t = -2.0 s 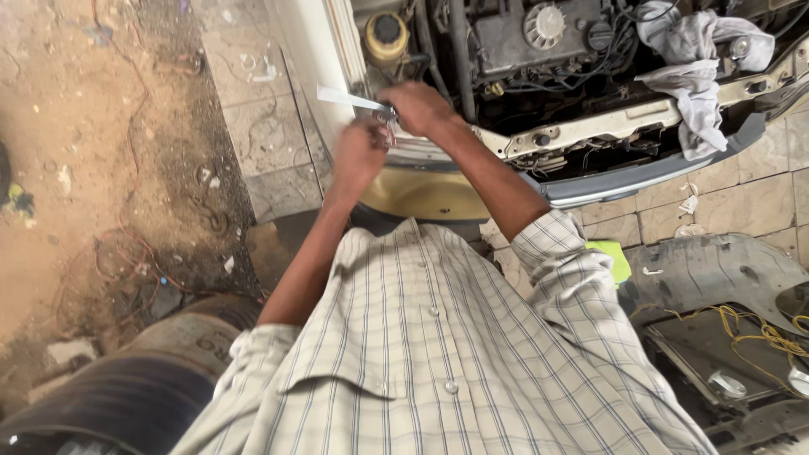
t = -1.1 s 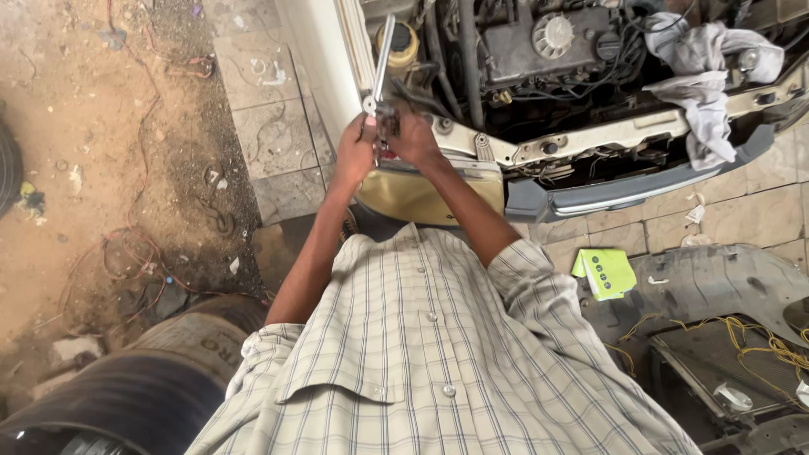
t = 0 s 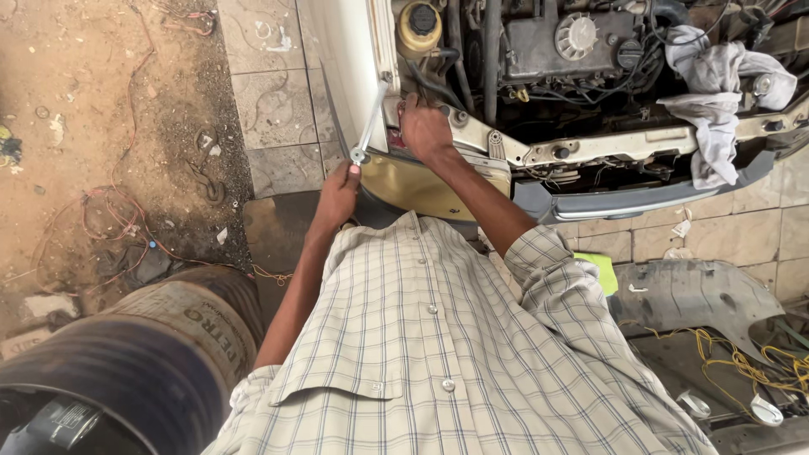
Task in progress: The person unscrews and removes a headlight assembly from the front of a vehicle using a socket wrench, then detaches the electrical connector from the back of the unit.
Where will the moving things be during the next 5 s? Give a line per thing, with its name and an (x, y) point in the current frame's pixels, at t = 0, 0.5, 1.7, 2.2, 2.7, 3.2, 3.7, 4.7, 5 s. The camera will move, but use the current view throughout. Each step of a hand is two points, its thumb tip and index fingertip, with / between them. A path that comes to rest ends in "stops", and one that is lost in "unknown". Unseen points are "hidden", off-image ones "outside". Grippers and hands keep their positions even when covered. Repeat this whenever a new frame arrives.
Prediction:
chrome T-handle socket wrench: (360, 152) (369, 158) (367, 162) (393, 175) (392, 173) (391, 172) (385, 176) (472, 218) (519, 237)
left hand: (355, 165)/(360, 165) (363, 173)/(366, 169) (361, 176)/(366, 172) (383, 188)/(384, 177) (386, 186)/(386, 167) (384, 184)/(387, 180) (380, 189)/(390, 178) (452, 233)/(456, 220) (473, 253)/(485, 237)
right hand: (401, 111)/(414, 101) (415, 112)/(405, 94) (408, 124)/(421, 99) (410, 136)/(411, 109) (410, 122)/(414, 106) (421, 68)/(420, 54) (388, 64)/(387, 59) (475, 218)/(463, 211) (522, 220)/(515, 222)

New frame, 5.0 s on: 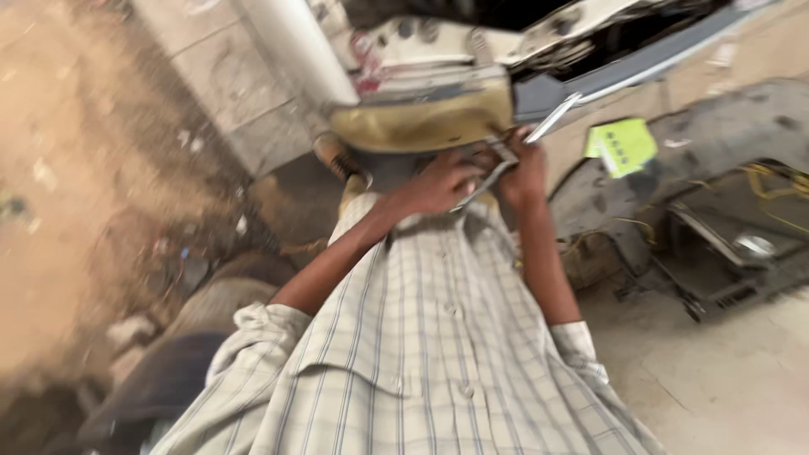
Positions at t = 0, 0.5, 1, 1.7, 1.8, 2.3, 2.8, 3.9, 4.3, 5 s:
chrome T-handle socket wrench: (516, 154) (506, 117) (501, 116) (500, 113) (499, 113) (504, 120) (504, 122) (503, 175) (489, 161) (490, 165)
yellowed headlight assembly: (423, 116) (404, 118) (404, 127) (406, 121) (405, 121) (411, 128) (406, 132) (398, 130) stops
left hand: (469, 185)/(478, 164) (319, 123)/(299, 92) (317, 121)/(312, 109) (323, 102)/(311, 101) (322, 106)/(311, 104) (325, 105)/(319, 104) (317, 113)/(307, 103) (285, 111)/(300, 108) (280, 114)/(296, 109) (281, 117)/(298, 113)
right hand: (516, 134)/(509, 138) (492, 114)/(488, 88) (474, 111)/(486, 84) (477, 105)/(486, 89) (477, 106)/(486, 92) (482, 117)/(489, 99) (482, 121)/(492, 106) (507, 155)/(495, 152) (501, 130)/(495, 140) (503, 139)/(495, 143)

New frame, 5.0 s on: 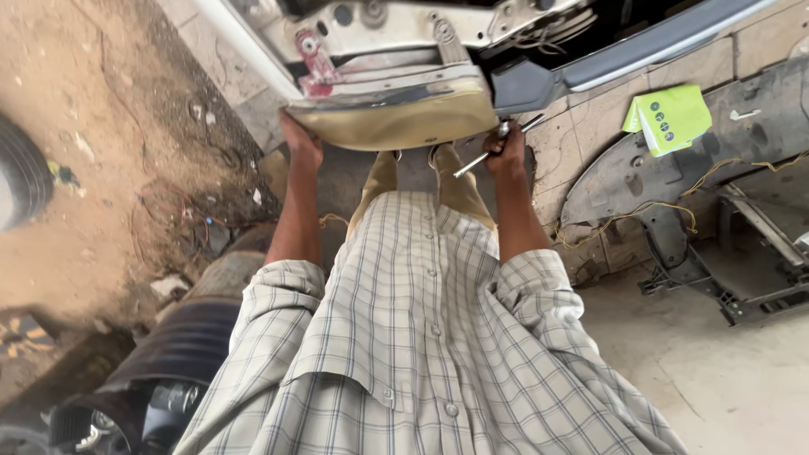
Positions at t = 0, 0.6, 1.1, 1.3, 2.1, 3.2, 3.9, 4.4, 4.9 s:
chrome T-handle socket wrench: (499, 142) (514, 151) (508, 149) (508, 149) (502, 149) (519, 126) (510, 138) (508, 154) (506, 145)
yellowed headlight assembly: (394, 110) (412, 121) (402, 114) (399, 119) (390, 110) (375, 112) (386, 108) (410, 105) (410, 98)
left hand: (276, 102)/(295, 95) (296, 108)/(319, 100) (289, 118)/(308, 107) (291, 122)/(310, 114) (280, 101)/(301, 92) (269, 103)/(287, 91) (276, 102)/(294, 91) (347, 64)/(312, 41) (348, 77)/(307, 56)
right hand: (513, 112)/(504, 118) (526, 126)/(517, 130) (519, 125)/(514, 122) (512, 121)/(511, 122) (509, 129)/(504, 126) (521, 117)/(516, 112) (517, 110)/(505, 111) (511, 131)/(507, 134) (508, 129)/(507, 130)

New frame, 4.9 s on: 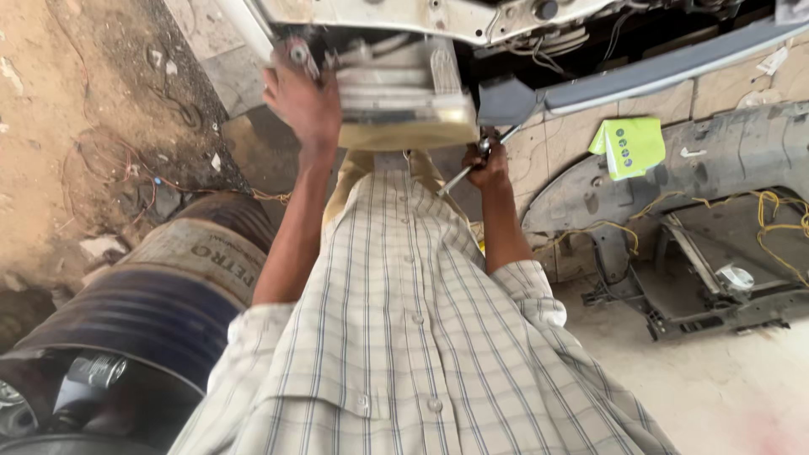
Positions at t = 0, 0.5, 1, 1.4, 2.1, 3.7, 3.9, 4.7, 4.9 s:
chrome T-handle socket wrench: (482, 154) (459, 173) (463, 180) (548, 197) (516, 167) (451, 110) (467, 114) (485, 143) (498, 138)
yellowed headlight assembly: (389, 97) (375, 117) (376, 120) (349, 125) (352, 119) (348, 109) (349, 112) (351, 123) (363, 123)
left hand: (323, 71)/(278, 43) (297, 85)/(270, 55) (305, 80)/(276, 64) (315, 95)/(283, 82) (318, 98)/(298, 88) (285, 84)/(281, 85) unknown
right hand: (486, 137)/(484, 140) (462, 159)/(465, 167) (471, 157)/(465, 162) (556, 175)/(547, 174) (502, 162)/(502, 151) (446, 117)/(444, 95) (456, 120)/(456, 97) (487, 135)/(484, 113) (499, 147)/(496, 118)

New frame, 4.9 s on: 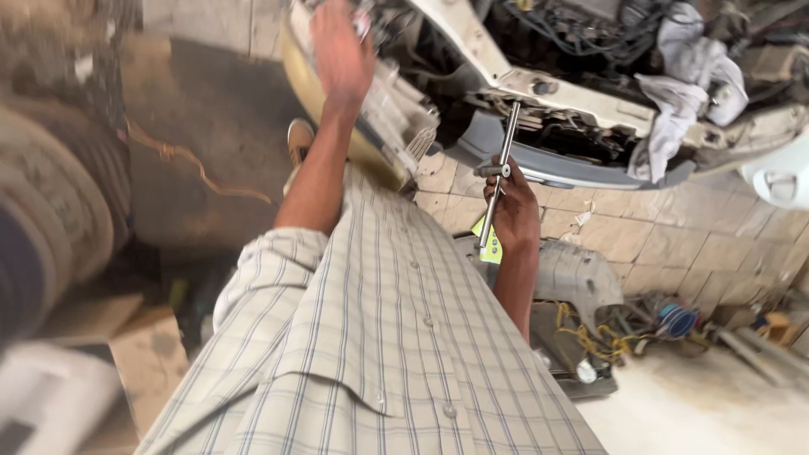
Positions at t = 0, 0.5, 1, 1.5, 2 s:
chrome T-handle socket wrench: (501, 173) (613, 162) (647, 111) (642, 109) (644, 90)
yellowed headlight assembly: (373, 107) (368, 99) (350, 96) (342, 99) (354, 102)
left hand: (368, 34)/(345, 9) (353, 33)/(333, 7) (315, 24)/outside (308, 21)/outside (320, 23)/outside
right hand: (503, 180)/(502, 157) (591, 163)/(607, 143) (626, 124)/(637, 103) (613, 119)/(632, 99) (619, 95)/(642, 81)

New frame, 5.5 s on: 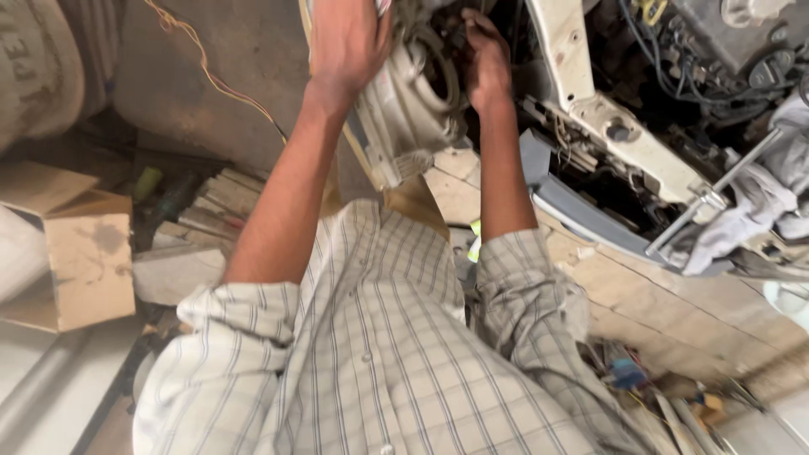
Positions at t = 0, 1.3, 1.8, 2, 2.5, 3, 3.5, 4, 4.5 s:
yellowed headlight assembly: (392, 88) hidden hidden hidden (419, 47) (407, 49) (406, 49) (409, 50) (416, 51)
right hand: (469, 33)/(465, 18) (467, 29)/(458, 23) (483, 28)/(471, 31) (482, 27)/(468, 34) (454, 33)/(451, 27) (474, 25)/(473, 15) (483, 7)/(476, 7) (471, 9)/(464, 15) unknown

